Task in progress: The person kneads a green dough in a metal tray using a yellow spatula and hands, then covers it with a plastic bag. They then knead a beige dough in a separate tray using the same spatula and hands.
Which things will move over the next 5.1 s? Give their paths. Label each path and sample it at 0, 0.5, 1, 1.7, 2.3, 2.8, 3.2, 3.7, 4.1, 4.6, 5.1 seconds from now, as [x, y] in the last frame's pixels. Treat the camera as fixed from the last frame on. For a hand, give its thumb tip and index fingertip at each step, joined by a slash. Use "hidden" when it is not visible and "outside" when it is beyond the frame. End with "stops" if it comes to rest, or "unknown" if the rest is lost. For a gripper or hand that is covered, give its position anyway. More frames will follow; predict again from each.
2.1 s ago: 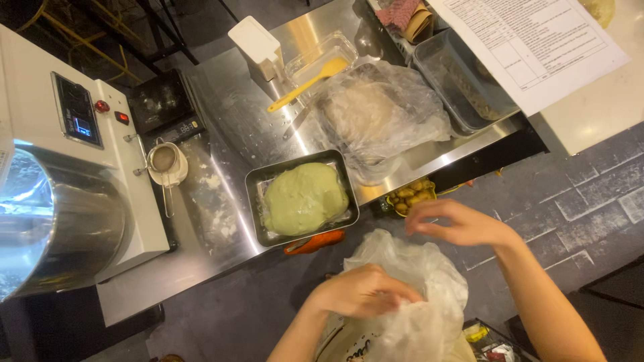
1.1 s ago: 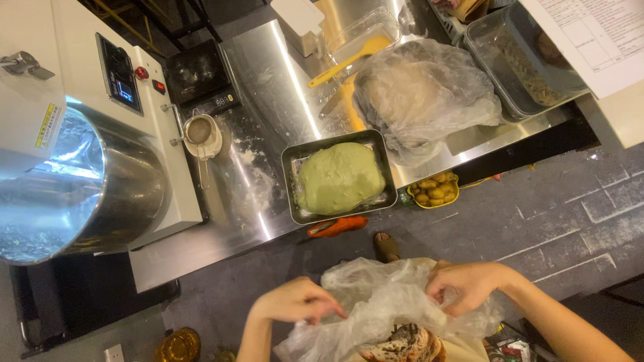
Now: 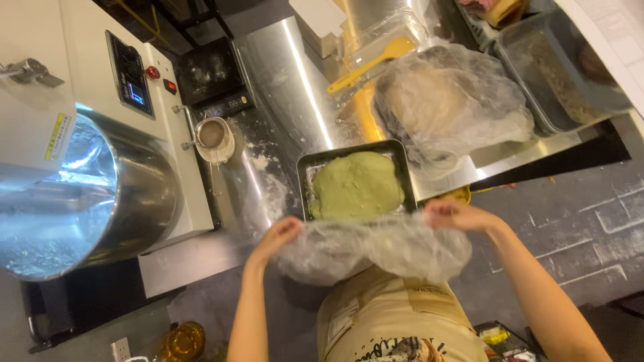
clear plastic bag: [370, 248] [358, 215] [359, 222] [338, 231] [362, 281] [409, 272] [525, 307] [605, 266] outside outside outside
metal tray of green dough: [356, 185] [356, 185] [356, 185] [338, 197] [371, 255] [480, 271] outside outside outside outside outside
left hand: [300, 229]/[303, 231] [292, 166]/[298, 165] [295, 167]/[299, 172] [283, 182]/[287, 174] [316, 202]/[324, 195] [440, 229]/[442, 228] [622, 238]/[618, 238] outside outside outside outside
right hand: [430, 222]/[424, 221] [398, 145]/[396, 138] [393, 147]/[395, 161] [378, 152]/[372, 165] [425, 221]/[412, 222] [593, 338]/[562, 321] outside outside outside outside outside

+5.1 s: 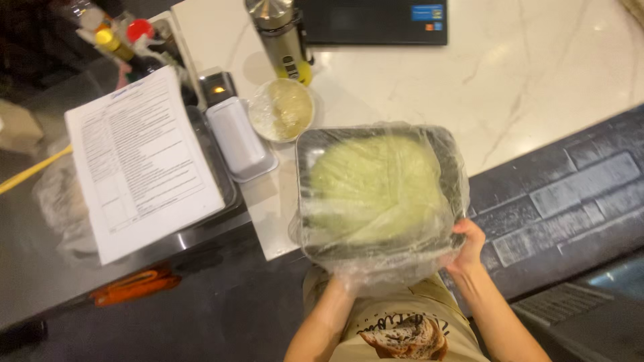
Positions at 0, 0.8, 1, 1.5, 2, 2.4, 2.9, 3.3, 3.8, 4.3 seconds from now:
clear plastic bag: [380, 206] [400, 196] [417, 204] stops
crumpled translucent plastic bag: [60, 206] [60, 206] [60, 206] [60, 206] [60, 206] [102, 244] [109, 237] [108, 211] [126, 204] [116, 187]
dark rectangular metal tray: [127, 230] [127, 230] [127, 230] [127, 230] [127, 230] [127, 230] [127, 230] [127, 230] [133, 223] [122, 270]
left hand: [353, 222]/[368, 207] [358, 283]/[367, 274] [294, 318]/[301, 302] outside [93, 340]/[99, 329] [100, 297]/[111, 290] [103, 281]/[121, 265] [120, 222]/[126, 209] [124, 225]/[138, 207] [113, 192]/[116, 188]
right hand: [457, 225]/[439, 203] [469, 171]/[478, 156] [485, 185]/[498, 161] outside [142, 272]/[141, 276] [172, 279]/[169, 279] [171, 263]/[170, 259] [130, 214]/[134, 209] [157, 248]/[172, 242] [144, 299]/[160, 285]

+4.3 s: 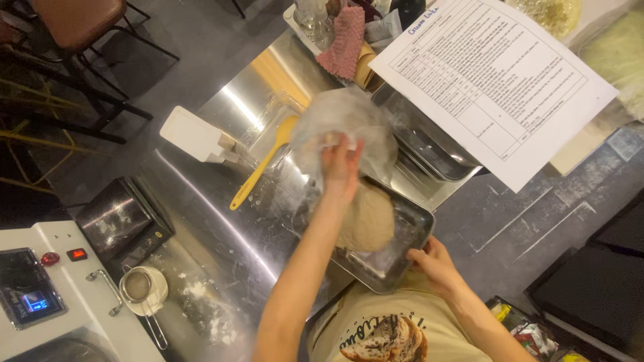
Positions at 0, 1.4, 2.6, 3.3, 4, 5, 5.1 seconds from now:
crumpled translucent plastic bag: [344, 133] [58, 136] [157, 205] stops
dark rectangular metal tray: [367, 231] [372, 211] [352, 219] [352, 219] [352, 219] [353, 227] [353, 235]
yellow spatula: [265, 162] [265, 162] [265, 162] [270, 172] [247, 194] [249, 169] [249, 169]
left hand: [344, 140]/[339, 136] outside [255, 158]/[259, 152] [269, 147]/[269, 157] [265, 146]/[267, 145] [305, 248]/[304, 255] [321, 273]/[319, 283]
right hand: [408, 254]/[409, 237] [412, 234]/[412, 222] [299, 155]/[286, 142] [262, 140]/[271, 138] [266, 145]/[268, 141] [376, 220]/[376, 206] [377, 222]/[380, 206]

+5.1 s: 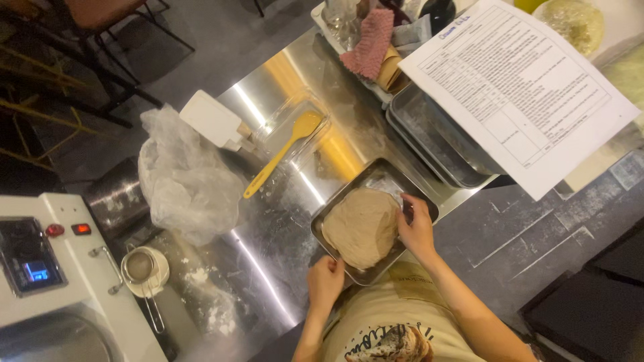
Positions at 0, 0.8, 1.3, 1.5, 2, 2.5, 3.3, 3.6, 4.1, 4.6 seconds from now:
dark rectangular metal tray: [373, 221] [376, 221] [363, 224] [363, 224] [363, 224] [363, 224] [352, 225] [359, 209] [367, 207] [367, 207]
beige dough: [360, 226] [360, 227] [345, 221] [342, 221] [339, 222] [334, 222] [329, 213] [329, 213] [360, 203] [363, 212]
left hand: [340, 254]/[336, 264] [330, 230]/[322, 213] [339, 237]/[311, 223] [338, 234]/[307, 223] [335, 232]/[311, 217] [336, 223]/[306, 209] [311, 208]/[305, 194] [313, 217]/[312, 221] [362, 191]/[341, 172] [361, 199]/[353, 186]
right hand: [400, 210]/[405, 194] [390, 211]/[394, 193] [380, 218]/[388, 199] [379, 215]/[384, 199] [379, 211]/[382, 198] [368, 208]/[366, 191] [401, 214]/[401, 192] [385, 163]/[372, 151] [370, 186]/[369, 169] [367, 193]/[365, 177]

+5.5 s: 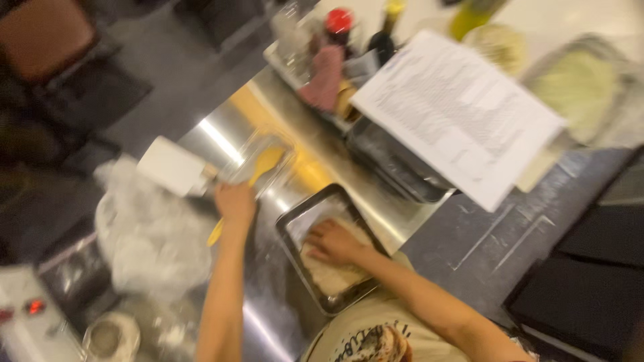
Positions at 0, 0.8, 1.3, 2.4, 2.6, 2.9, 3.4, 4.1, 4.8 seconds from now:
beige dough: [335, 256] [345, 258] [342, 250] [349, 261] [348, 261] [346, 256] [352, 254] [346, 248] [353, 243]
yellow spatula: [247, 191] [245, 200] [269, 219] [285, 193] [284, 194] [289, 203] [298, 260] [316, 204] [330, 230]
left hand: [248, 190]/[247, 192] [247, 204]/[243, 192] [278, 221]/[276, 221] [294, 204]/[287, 192] [295, 205]/[287, 194] [301, 212]/[294, 201] [305, 264]/[304, 266] [329, 216]/[322, 203] [343, 237]/[339, 240]
right hand: [310, 256]/[306, 242] [316, 251]/[314, 239] [317, 259]/[313, 241] [319, 267]/[315, 252] [319, 269]/[316, 254] [319, 266]/[315, 250] [339, 220]/[331, 232] [337, 260]/[336, 248] [361, 272]/[360, 258]

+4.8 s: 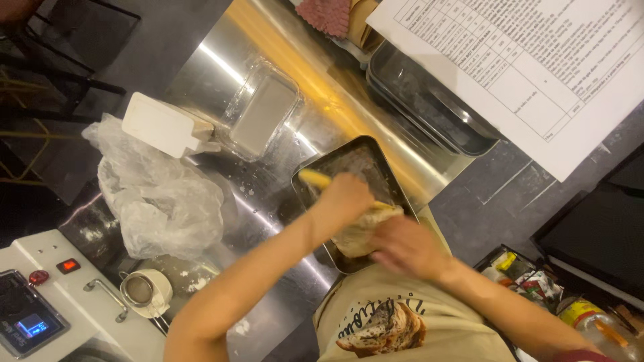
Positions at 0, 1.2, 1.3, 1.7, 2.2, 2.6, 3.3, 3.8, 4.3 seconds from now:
yellow spatula: [342, 193] [294, 173] [296, 180] [256, 172] [292, 149] [289, 159] [247, 203] [315, 186] [275, 212]
left hand: [357, 201]/[353, 204] [304, 178]/[302, 178] [304, 187]/[303, 188] [278, 176]/[278, 178] [308, 161]/[307, 160] [305, 166]/[304, 167] [272, 202]/[264, 207] [335, 198]/[332, 196] [302, 212]/[298, 221]
right hand: [376, 244]/[375, 228] [360, 223]/[340, 210] [359, 221]/[341, 205] [356, 228]/[336, 202] [368, 233]/[350, 220] [365, 224]/[350, 210] [367, 230]/[350, 211] [358, 253]/[337, 216] [370, 236]/[367, 219]

